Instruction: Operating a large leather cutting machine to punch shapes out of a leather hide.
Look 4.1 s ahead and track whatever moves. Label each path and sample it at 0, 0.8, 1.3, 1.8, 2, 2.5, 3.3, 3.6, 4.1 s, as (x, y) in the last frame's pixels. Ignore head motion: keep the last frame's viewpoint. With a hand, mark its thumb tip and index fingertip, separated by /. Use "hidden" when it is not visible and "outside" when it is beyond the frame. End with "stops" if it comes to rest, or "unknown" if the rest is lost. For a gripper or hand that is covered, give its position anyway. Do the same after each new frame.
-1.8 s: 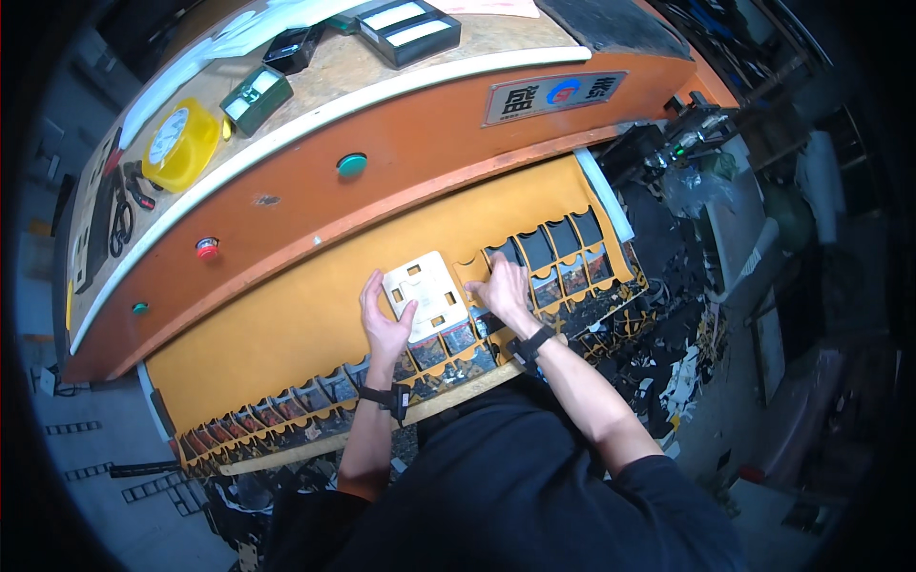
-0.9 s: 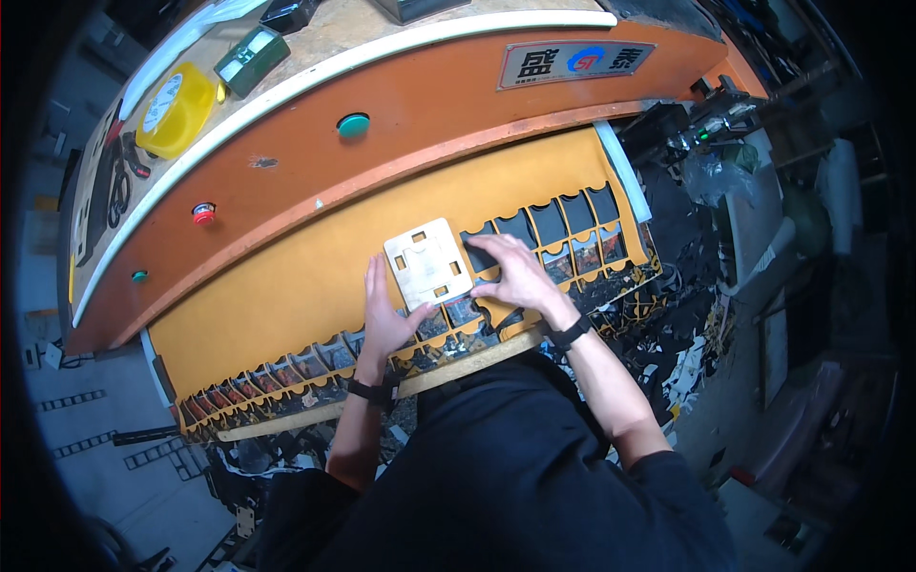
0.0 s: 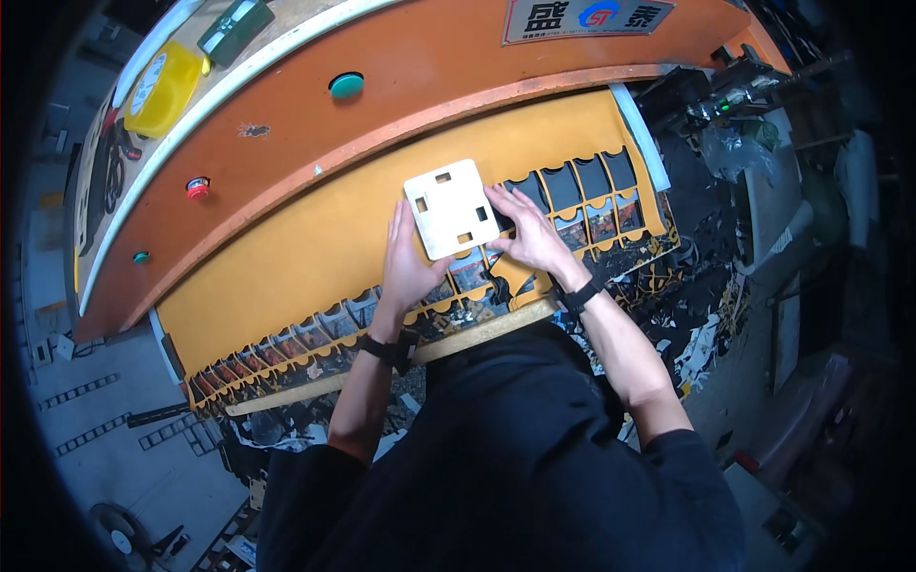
large yellow leather hide: (375, 240) (375, 240) (375, 240) (375, 240) (370, 242) (361, 278) (352, 314) (352, 314) (348, 294)
sliding cutting table with wooden handle bar: (426, 353) (426, 353) (426, 353) (426, 353) (419, 350) (396, 351) (367, 392) (367, 392) (379, 356)
left hand: (447, 256)/(408, 200) (453, 276)/(412, 218) (450, 278)/(410, 220) (434, 301)/(396, 265) (418, 324)/(412, 332) (413, 309)/(407, 312) (275, 367)/(236, 368) (404, 347)/(346, 330) (399, 323)/(358, 285)
right hand: (490, 245)/(488, 187) (490, 266)/(484, 205) (488, 268)/(483, 207) (496, 262)/(500, 194) (501, 265)/(506, 234) (459, 334)/(447, 293) (443, 301)/(441, 288) (471, 314)/(458, 266) (444, 310)/(441, 250)

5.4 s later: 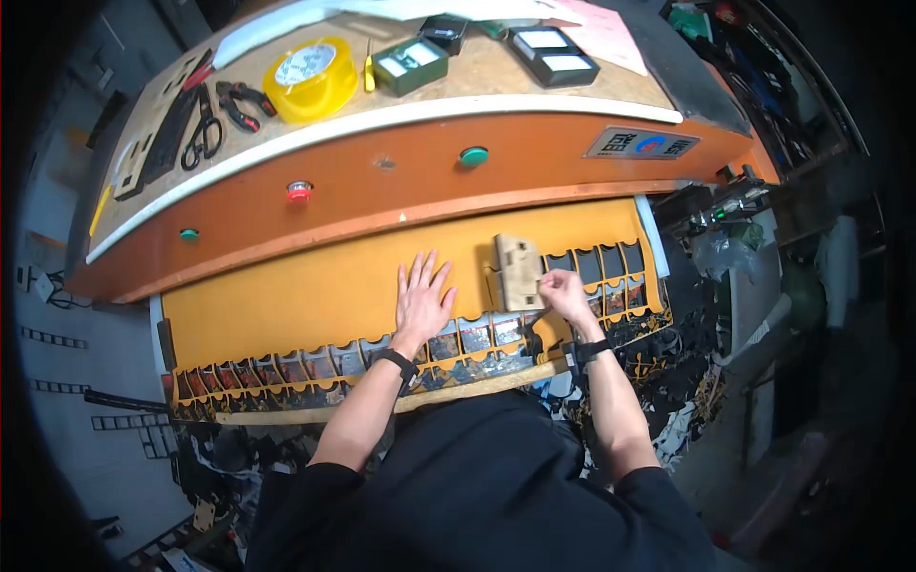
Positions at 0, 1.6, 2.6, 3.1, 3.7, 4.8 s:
square wooden cutting die: (517, 273) hidden (446, 288) (459, 286) stops
cut yellow leather piece: (495, 290) (493, 292) (480, 349) stops
right hand: (539, 287)/(538, 287) (484, 296)/(503, 279) (468, 328)/(472, 286) (478, 319)/(481, 283) stops

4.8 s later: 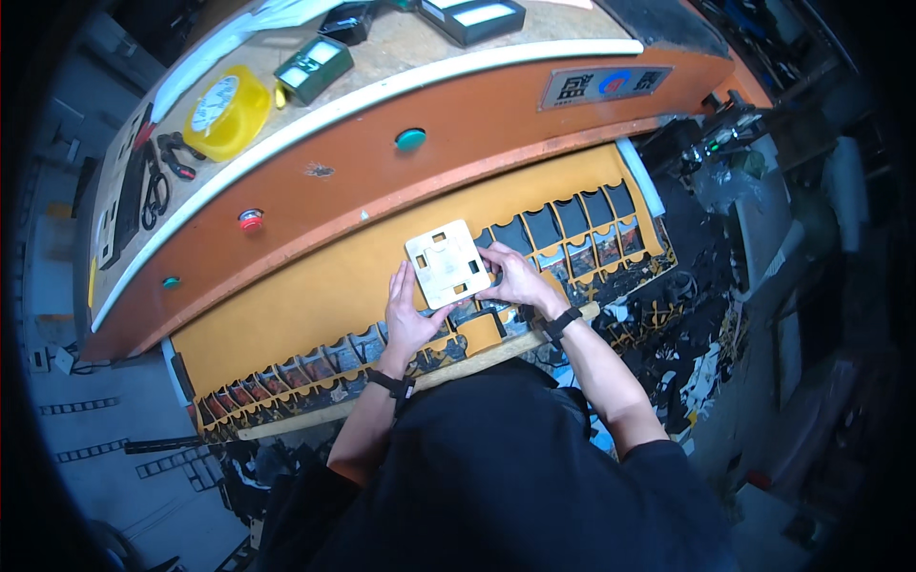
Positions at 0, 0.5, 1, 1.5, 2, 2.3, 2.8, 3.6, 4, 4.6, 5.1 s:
square wooden cutting die: (448, 263) (447, 272) (452, 281) hidden hidden hidden hidden (466, 296) (502, 286) (417, 356) (415, 350)
large yellow leather hide: (386, 277) (386, 277) (366, 312) (314, 484) (314, 484) (337, 450) (383, 381) (351, 358) (357, 335) stops
sliding cutting table with wooden handle bar: (429, 380) (429, 380) (402, 414) (339, 548) (339, 548) (365, 505) (419, 427) (425, 447) stops
cut yellow leather piece: hidden hidden hidden hidden hidden hidden hidden hidden (462, 359) (462, 359) (464, 337)
left hand: (451, 306)/(410, 262) (447, 304)/(400, 258) (345, 378)/(320, 365) (217, 414)/(175, 411) (369, 398)/(317, 376) (348, 395)/(313, 372) (371, 396)/(327, 375) (411, 341)/(396, 305) (421, 362)/(404, 328) (398, 363)/(369, 334) (395, 359)/(365, 329)
right hand: (477, 300)/(472, 251) (475, 326)/(474, 286) (447, 397)/(429, 361) (446, 297)/(463, 288) (429, 378)/(414, 323) (414, 381)/(404, 324) (428, 394)/(418, 340) (498, 297)/(505, 290) (514, 312)/(517, 314) (468, 331)/(490, 325) (463, 339)/(488, 310)

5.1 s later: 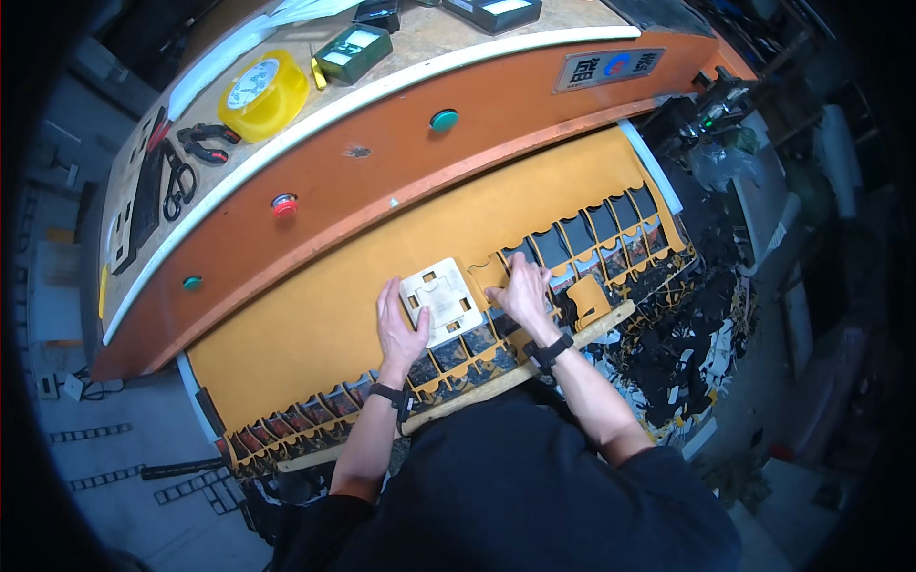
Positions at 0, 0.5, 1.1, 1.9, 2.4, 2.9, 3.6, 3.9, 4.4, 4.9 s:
square wooden cutting die: (441, 302) (434, 298) (431, 291) (431, 291) (430, 296) (432, 285) (452, 289) stops
cut yellow leather piece: (490, 277) (515, 264) (508, 309) (602, 281) (588, 289) stops
left hand: (422, 309)/(394, 279) (418, 306)/(393, 278) (462, 308)/(463, 314) (463, 314)/(443, 280) (435, 339)/(390, 292) (436, 328)/(397, 282) (460, 330)/(415, 286) stops
right hand: (487, 290)/(509, 261) (515, 268)/(524, 262) (501, 304)/(506, 297) (601, 279)/(602, 279) (526, 296)/(534, 269) (467, 314)/(459, 264) (493, 317)/(479, 268) stops

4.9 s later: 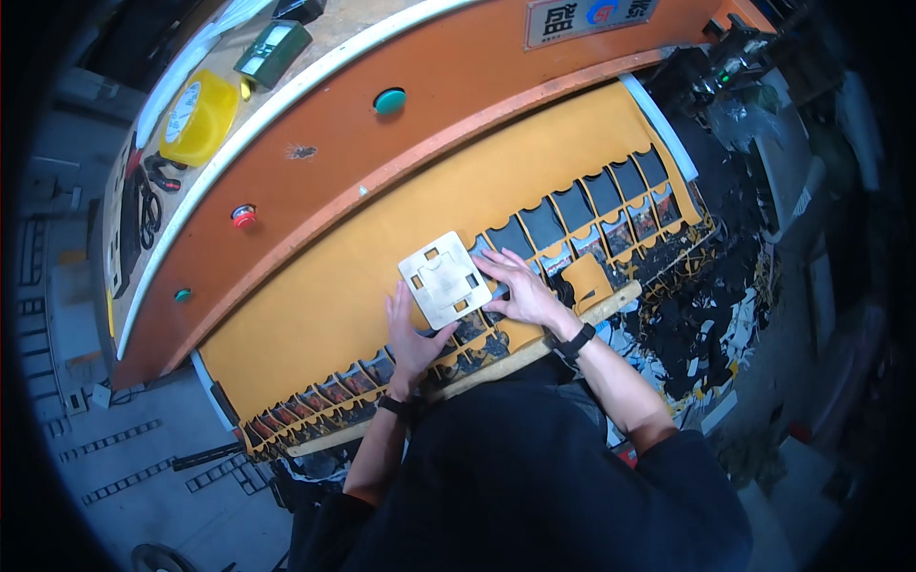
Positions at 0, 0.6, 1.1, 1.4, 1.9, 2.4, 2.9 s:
large yellow leather hide: (381, 275) (381, 275) (389, 325) (405, 353) (410, 372) (410, 372) (387, 370)
sliding cutting table with wooden handle bar: (458, 388) (458, 388) (441, 388) (438, 393) (431, 417) (431, 417) (425, 404)
left hand: (452, 324)/(405, 281) (435, 345)/(397, 313) (445, 376)/(434, 382) (431, 391)/(423, 393) (255, 471)/(257, 470) (367, 410)/(360, 404) (398, 399)/(348, 387)
right hand: (486, 310)/(472, 258) (496, 313)/(491, 262) (468, 396)/(460, 369) (468, 403)/(464, 364) (531, 337)/(526, 331) (470, 380)/(457, 353) (462, 376)/(445, 337)

